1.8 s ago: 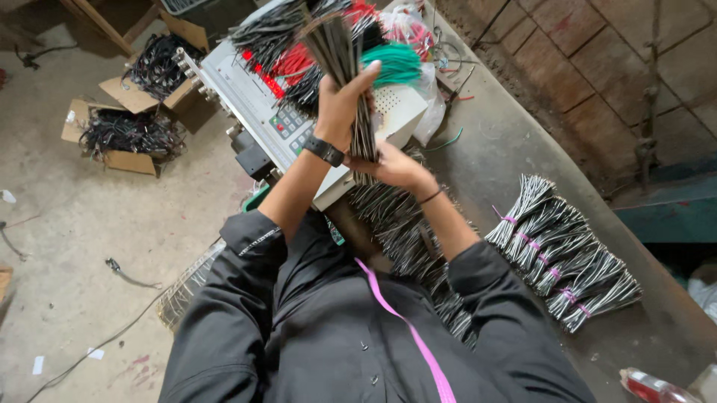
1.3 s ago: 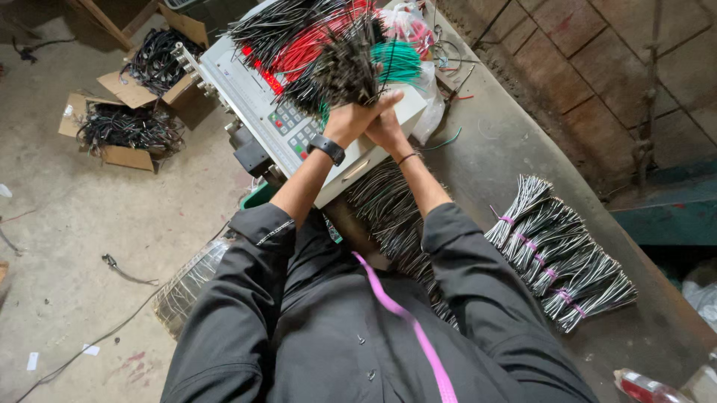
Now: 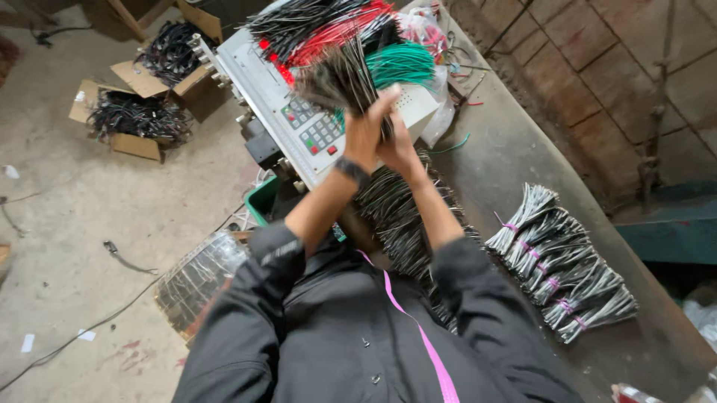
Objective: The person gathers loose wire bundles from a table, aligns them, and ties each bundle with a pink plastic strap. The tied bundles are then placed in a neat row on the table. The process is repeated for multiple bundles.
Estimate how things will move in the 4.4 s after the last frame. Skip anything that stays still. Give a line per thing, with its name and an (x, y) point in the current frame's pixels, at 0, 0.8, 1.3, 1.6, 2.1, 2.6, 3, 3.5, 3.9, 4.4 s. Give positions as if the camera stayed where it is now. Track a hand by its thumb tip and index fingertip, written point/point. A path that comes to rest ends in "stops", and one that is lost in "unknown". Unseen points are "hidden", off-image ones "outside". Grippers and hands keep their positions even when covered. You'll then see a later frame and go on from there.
black wire bundle: (350, 90) (264, 317) (281, 313) (277, 277) (265, 231) (291, 227) (360, 261) (399, 220) (410, 224) (406, 221)
long pink plastic strap: (417, 325) (417, 325) (418, 328) (353, 238) (328, 268) (331, 247) (374, 250) (391, 267) (427, 244) (421, 238)
left hand: (399, 94)/(394, 95) (264, 240)/(283, 237) (310, 308)/(305, 299) (303, 284)/(298, 281) (287, 248)/(282, 237) (322, 257)/(316, 245) (388, 276)/(379, 265) (430, 241)/(421, 228) (428, 246)/(421, 252) (420, 242)/(414, 241)
right hand: (375, 114)/(364, 101) (305, 286)/(301, 273) (361, 331)/(336, 333) (389, 251)/(384, 256) (362, 301)/(355, 311) (365, 283)/(354, 284) (387, 262)/(378, 270) (417, 248)/(414, 237) (428, 247)/(429, 243) (420, 251)/(419, 240)

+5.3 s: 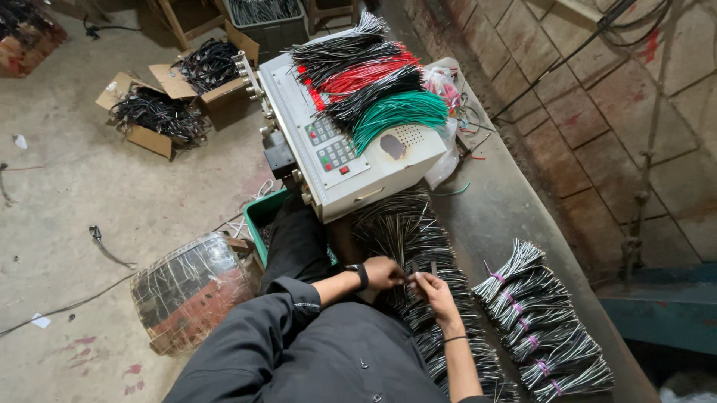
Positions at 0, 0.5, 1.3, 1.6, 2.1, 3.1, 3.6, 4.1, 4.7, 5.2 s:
long pink plastic strap: (408, 280) (399, 268) (390, 275) (398, 243) (364, 284) (387, 273) (372, 281) (368, 280) (382, 275) (384, 280)
flat metal cutting blade: hidden hidden hidden hidden hidden hidden hidden hidden (417, 272) (409, 296)
left hand: (405, 283)/(406, 280) (397, 271)/(397, 263) (386, 271)/(375, 276) (401, 235)/(410, 250) (420, 294)/(409, 313) (372, 265)/(373, 283) (351, 254)/(359, 267) (350, 250)/(360, 263) (375, 275)/(372, 284) (379, 286)/(378, 294)
right hand: (414, 275)/(407, 277) (401, 268)/(402, 266) (402, 274)/(413, 270) (375, 260)/(382, 253) (371, 256)/(382, 264) (394, 276)/(409, 269) (395, 269)/(405, 271) (392, 270)/(405, 271) (414, 272)/(422, 272) (405, 293)/(404, 291)

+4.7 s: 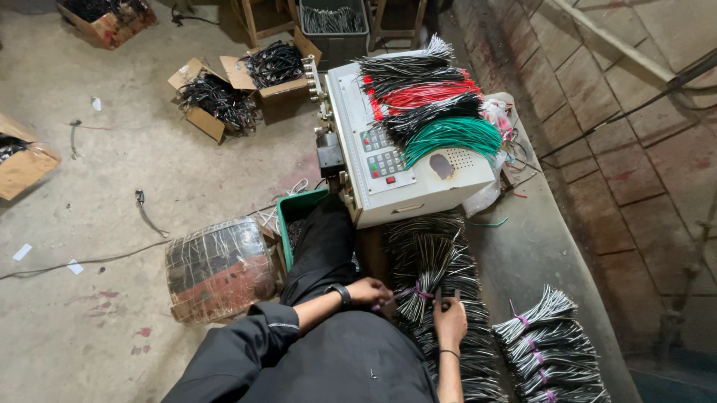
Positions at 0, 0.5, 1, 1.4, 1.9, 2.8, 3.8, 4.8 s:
long pink plastic strap: (406, 292) (407, 298) (401, 300) (396, 295) (397, 292) (399, 294) (407, 267) outside
flat metal cutting blade: (439, 298) (428, 320) (406, 301) (479, 305) (396, 296) (399, 301) (474, 292) (458, 288)
left hand: (399, 291)/(394, 300) (401, 303)/(398, 311) (398, 305)/(395, 313) (397, 300)/(395, 307) (399, 298)/(401, 304) (397, 296)/(397, 303) (407, 277)/(415, 284) outside
right hand: (437, 297)/(445, 300) (425, 316)/(423, 315) (405, 296)/(399, 298) (482, 304)/(477, 299) (403, 299)/(399, 301) (399, 303)/(396, 300) (477, 300)/(479, 295) (453, 294)/(460, 293)

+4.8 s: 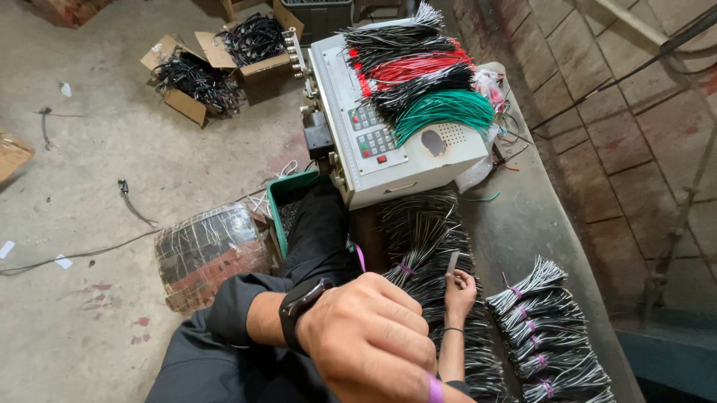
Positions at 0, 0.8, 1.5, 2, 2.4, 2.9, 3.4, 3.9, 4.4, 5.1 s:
black wire bundle: (417, 255) (417, 255) (425, 264) (533, 282) outside outside stops
black wire bundle: hidden hidden hidden outside outside outside outside outside (513, 363) (440, 156)
long pink plastic strap: (432, 386) (365, 388) stops
flat metal cutting blade: (453, 263) (445, 262) (447, 288) stops
left hand: (413, 401)/(434, 386) (349, 249)/(343, 236) (344, 254)/(341, 244) (340, 254)/(337, 246) (342, 252)/(337, 245) (338, 249)/(332, 244) (333, 252)/(327, 247) (329, 254)/(324, 248) (392, 273)/(396, 272) (472, 166)/(453, 169)
right hand: (448, 269)/(455, 267) (429, 263)/(439, 268) (394, 264)/(411, 278) (517, 311)/(497, 305) outside outside outside outside (464, 372)/(469, 367) (403, 224)/(420, 192)

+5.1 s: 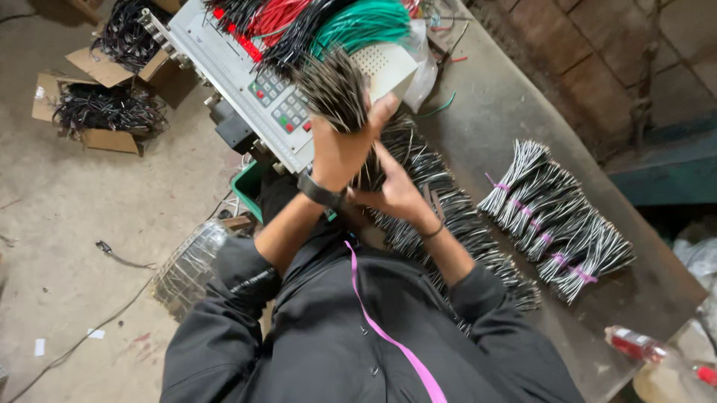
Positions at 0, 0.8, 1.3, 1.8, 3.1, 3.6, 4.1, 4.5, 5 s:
black wire bundle: (345, 112) (315, 32) (318, 23) (321, 32) (304, 32) (305, 46) (299, 181) (252, 325) (279, 289)
long pink plastic strap: (379, 330) (379, 330) (379, 330) (379, 330) (379, 330) (379, 330) (379, 330) (379, 330) (441, 322)
left hand: (389, 103)/(372, 115) (374, 43)/(355, 17) outside/(347, 8) (372, 35)/outside (352, 20)/(335, 8) (356, 29)/(344, 30) (301, 137)/(292, 144) (252, 272)/(273, 269) (305, 292)/(305, 290)
right hand: (351, 192)/(354, 149) (333, 89)/(334, 78) (344, 103)/(345, 59) (332, 49)/(336, 49) (314, 77)/(317, 53) (326, 65)/(317, 45) (319, 225)/(313, 222) (291, 272)/(282, 265) (376, 305)/(358, 310)

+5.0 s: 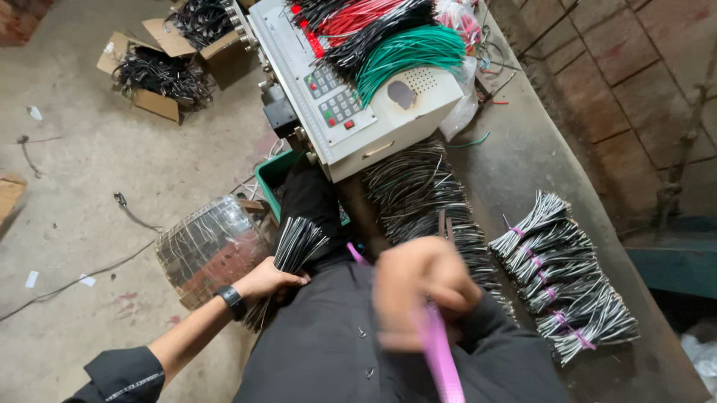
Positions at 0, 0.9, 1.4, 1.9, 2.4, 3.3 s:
black wire bundle: (280, 269) (285, 221) (316, 250) (393, 209) (406, 210) (407, 207)
long pink plastic strap: (431, 330) (326, 232) (344, 242) (405, 231) (409, 248) (413, 234)
left hand: (302, 280)/(302, 279) (295, 239)/(298, 227) (322, 267)/(319, 253) (405, 228)/(395, 201) (423, 239)/(411, 244) (410, 226)/(407, 227)
right hand: (376, 290)/(358, 293) (359, 238)/(349, 245) (352, 235)/(346, 237) (409, 239)/(398, 240) (408, 252)/(415, 248) (410, 241)/(408, 222)

